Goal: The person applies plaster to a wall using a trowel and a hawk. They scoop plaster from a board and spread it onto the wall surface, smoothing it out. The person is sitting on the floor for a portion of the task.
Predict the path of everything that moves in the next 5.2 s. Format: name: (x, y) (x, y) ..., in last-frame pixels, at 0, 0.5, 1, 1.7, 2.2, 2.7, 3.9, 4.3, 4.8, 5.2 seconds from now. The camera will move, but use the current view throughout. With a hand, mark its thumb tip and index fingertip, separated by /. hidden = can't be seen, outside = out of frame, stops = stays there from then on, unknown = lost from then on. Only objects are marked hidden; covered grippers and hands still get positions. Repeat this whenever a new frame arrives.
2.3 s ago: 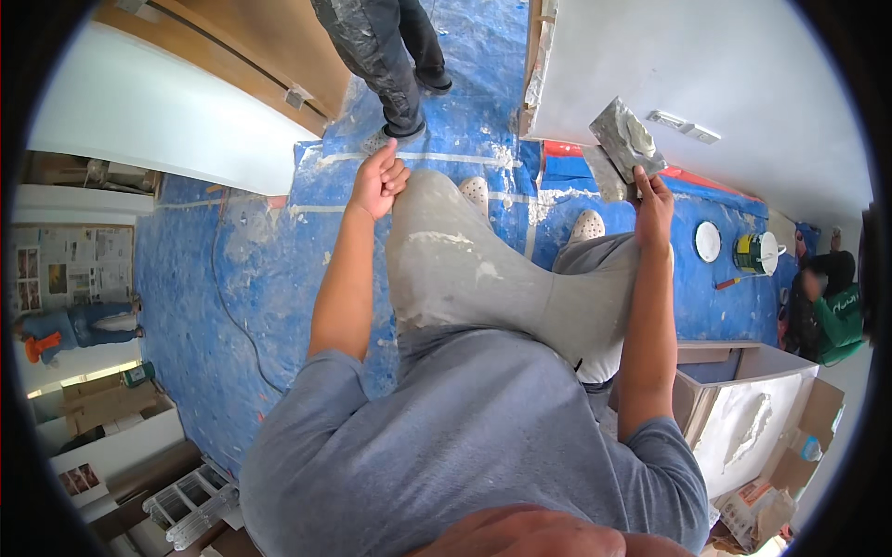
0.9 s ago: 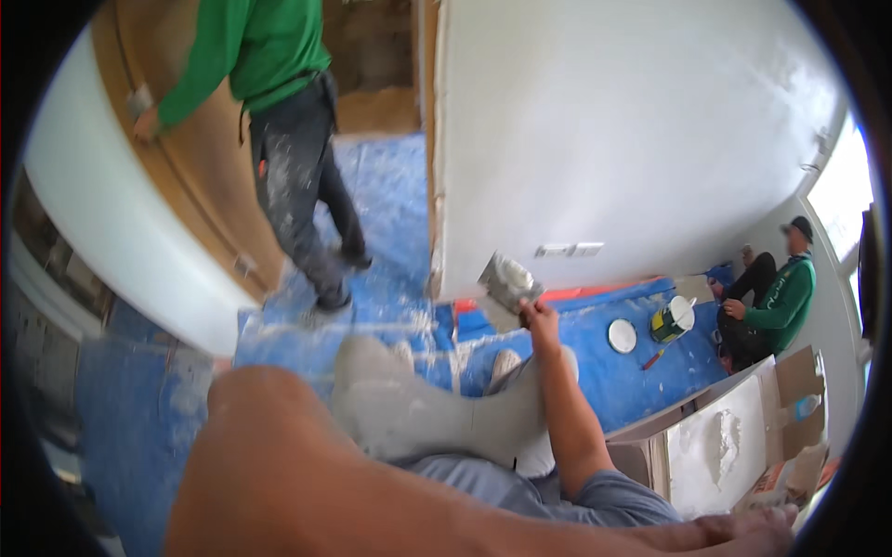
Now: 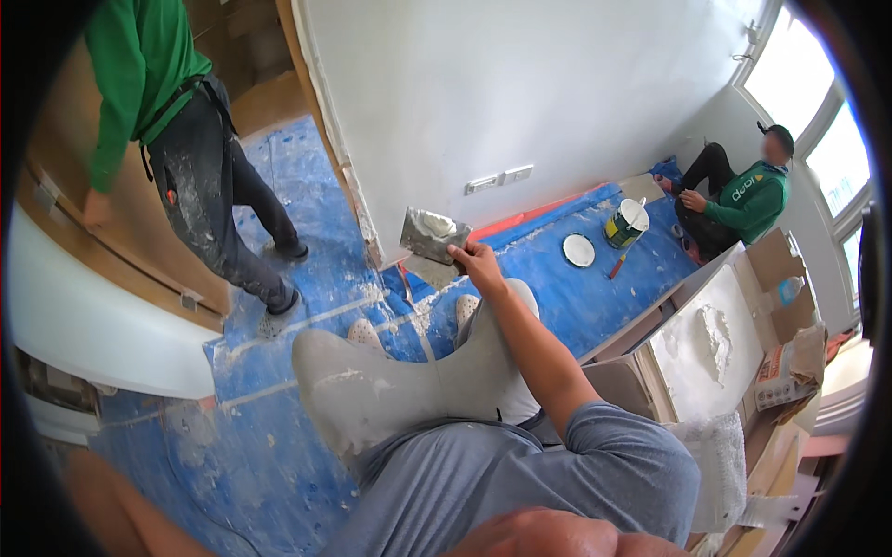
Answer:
dark metal plaster scraper plate: (435, 235) (432, 243) (435, 237) (436, 237) (432, 236) (435, 237) (319, 300) (323, 293) (357, 314) (387, 332)
shiny metal plaster scraper plate: (433, 270) (431, 276) (434, 271) (436, 270) (433, 270) (433, 271) (424, 287) (425, 289) (407, 314) (432, 317)
left hand: (400, 461)/(404, 407) (410, 444)/(416, 413) (389, 405)/(385, 381) outside outside/(386, 556) (389, 362)/(372, 357) (292, 304)/(306, 285) (328, 319)/(316, 284) (371, 343)/(368, 302) (399, 356)/(409, 327)
right hand: (448, 249)/(446, 255) (444, 256)/(445, 263) (449, 252)/(445, 254) (452, 248)/(451, 255) (452, 248)/(450, 255) (453, 250)/(451, 255) (441, 269)/(424, 267) (438, 284)/(420, 276) (425, 291)/(400, 295) (432, 299)/(408, 302)

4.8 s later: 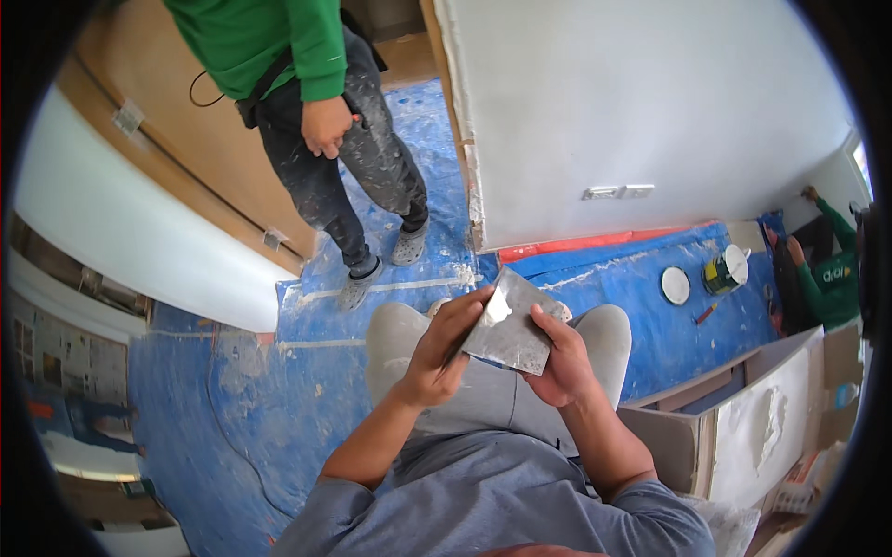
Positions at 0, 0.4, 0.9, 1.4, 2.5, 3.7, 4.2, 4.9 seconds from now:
dark metal plaster scraper plate: (462, 310) (490, 338) (457, 310) (482, 326) (480, 314) (419, 319) (389, 280) (394, 281)
shiny metal plaster scraper plate: (514, 323) (538, 333) (579, 278) (531, 356) hidden (582, 298) (436, 324) (137, 463)
left hand: (469, 345)/(481, 304) (492, 365)/(516, 342) (451, 336)/(454, 298) (466, 312)/(493, 304) (455, 307)/(484, 295) (393, 312)/(421, 298) (378, 279)/(390, 270) (375, 281)/(384, 275)
right hand: (541, 305)/(511, 300) (545, 315)/(517, 309) (617, 274)/(589, 263) (521, 375)/(516, 339) (523, 336)/(522, 307) (628, 294)/(585, 271) (481, 395)/(433, 283) (267, 548)/(196, 556)

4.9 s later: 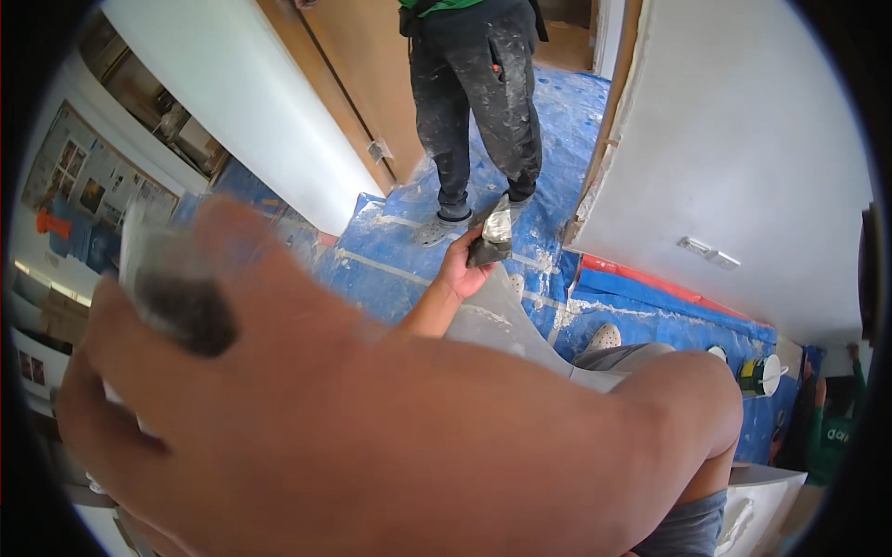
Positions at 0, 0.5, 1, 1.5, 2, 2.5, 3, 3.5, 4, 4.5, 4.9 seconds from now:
dark metal plaster scraper plate: (492, 234) (490, 235) (481, 220) (528, 222) (590, 132) (586, 116) (582, 122) (592, 122) (598, 123) stops
shiny metal plaster scraper plate: (174, 278) (211, 353) (504, 258) (700, 246) (705, 200) (659, 137) (668, 139) (671, 143) (677, 151) (681, 141) (683, 144)
left hand: (474, 226)/(485, 224) (474, 227)/(488, 223) (480, 231)/(495, 228) (511, 212)/(526, 209) (573, 119)/(591, 118) (575, 107)/(588, 102) (569, 104)/(588, 100) (587, 106)/(602, 102) (592, 107)/(608, 104) (593, 111)/(610, 108) (599, 111)/(614, 109)
right hand: (287, 439)/(191, 421) (316, 434)/(234, 428) (506, 369)/(472, 283) (750, 271)/(719, 219) (715, 227)/(712, 186) (666, 186)/(648, 139) (665, 183)/(659, 145) (663, 187)/(662, 153) (670, 200)/(669, 161) (672, 189)/(671, 152) (677, 196)/(675, 155)

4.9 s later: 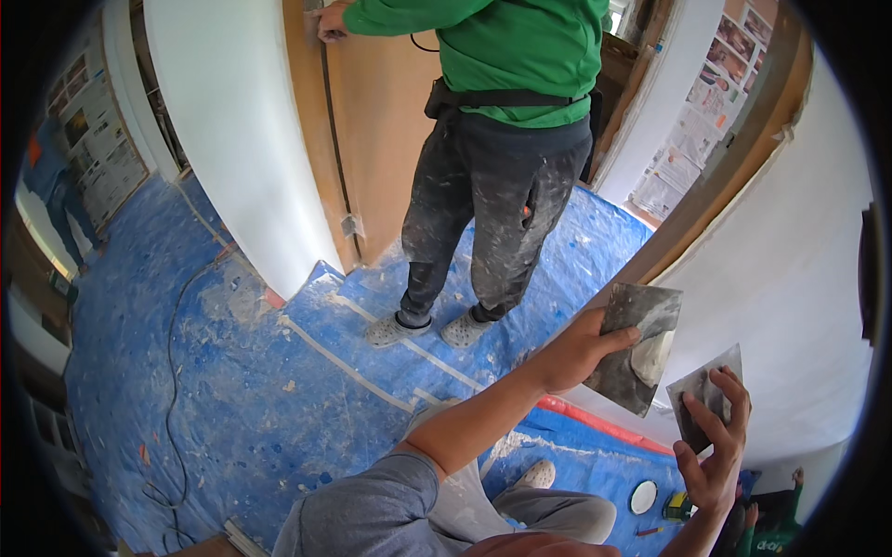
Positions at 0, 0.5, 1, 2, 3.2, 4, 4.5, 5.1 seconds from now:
dark metal plaster scraper plate: (634, 347) (630, 340) (628, 342) (599, 297) (585, 297) (571, 330) (588, 343) (578, 324)
shiny metal plaster scraper plate: (705, 397) (704, 387) (685, 381) (760, 261) (722, 274) (646, 335) (630, 371) (757, 242)
left hand: (638, 334)/(650, 325) (631, 327)/(642, 321) (632, 331)/(644, 328) (591, 286)/(598, 268) (578, 286)/(584, 270) (566, 319)/(574, 316) (577, 326)/(591, 328) (565, 308)/(577, 307)
right hand: (678, 450)/(692, 404) (676, 443)/(683, 394) (659, 439)/(656, 397) (734, 267)/(745, 236) (692, 279)/(708, 247) (618, 340)/(630, 316) (618, 396)/(622, 360) (731, 249)/(749, 217)

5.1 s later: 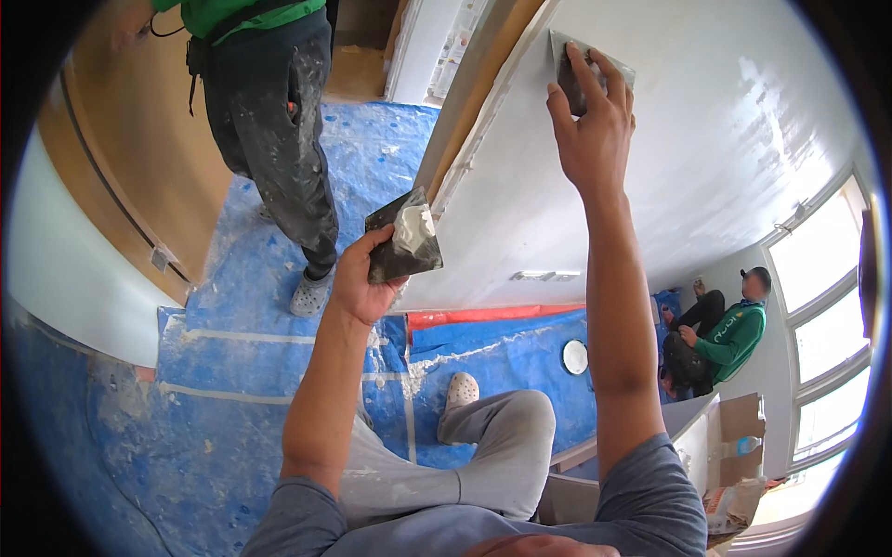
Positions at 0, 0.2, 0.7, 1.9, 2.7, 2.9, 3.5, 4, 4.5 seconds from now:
dark metal plaster scraper plate: (404, 237) (406, 235) (408, 231) (405, 231) (421, 243) (437, 250) (455, 270) (424, 248) (415, 246)
shiny metal plaster scraper plate: (590, 74) (579, 100) (515, 195) (532, 168) (493, 237) (487, 271) (528, 259) (624, 117) (643, 40)
left hand: (381, 227)/(395, 220) (383, 225)/(396, 219) (385, 224)/(401, 218) (383, 222)/(400, 216) (403, 232)/(418, 228) (422, 240)/(436, 236) (445, 247)/(457, 240) (409, 232)/(425, 227) (401, 232)/(417, 226)
right hand: (556, 89)/(570, 51) (543, 118)/(556, 77) (481, 212)/(492, 173) (498, 184)/(506, 146) (489, 262)/(483, 225) (500, 309)/(481, 260) (548, 317)/(508, 276) (617, 134)/(620, 100) (636, 52)/(644, 26)

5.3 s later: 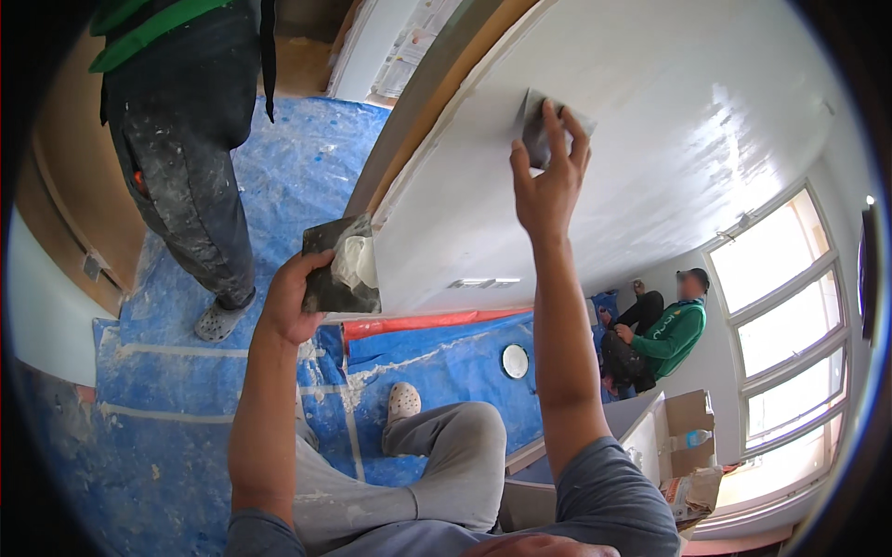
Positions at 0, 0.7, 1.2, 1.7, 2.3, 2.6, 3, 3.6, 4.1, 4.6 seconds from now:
dark metal plaster scraper plate: (341, 266) (372, 268) (397, 285) (372, 264) (361, 265) (357, 269) (354, 269) (362, 272) (359, 266) (353, 268)
shiny metal plaster scraper plate: (555, 131) (472, 255) (494, 272) (512, 263) (617, 50) (609, 59) (548, 131) (464, 234) (662, 84) (584, 137)
left hand: (324, 251)/(342, 243) (354, 249)/(372, 245) (384, 258)/(403, 257) (355, 243)/(374, 238) (342, 244)/(360, 238) (338, 248)/(357, 242) (336, 249)/(354, 243) (344, 252)/(360, 247) (344, 246)/(360, 240) (337, 249)/(354, 242)
right hand: (518, 149)/(547, 107) (464, 273)/(465, 234) (507, 325)/(479, 276) (533, 303)/(501, 267) (612, 61)/(624, 36) (589, 75)/(610, 45) (512, 150)/(538, 109) (434, 251)/(446, 215) (645, 92)/(664, 69) (557, 153)/(577, 117)

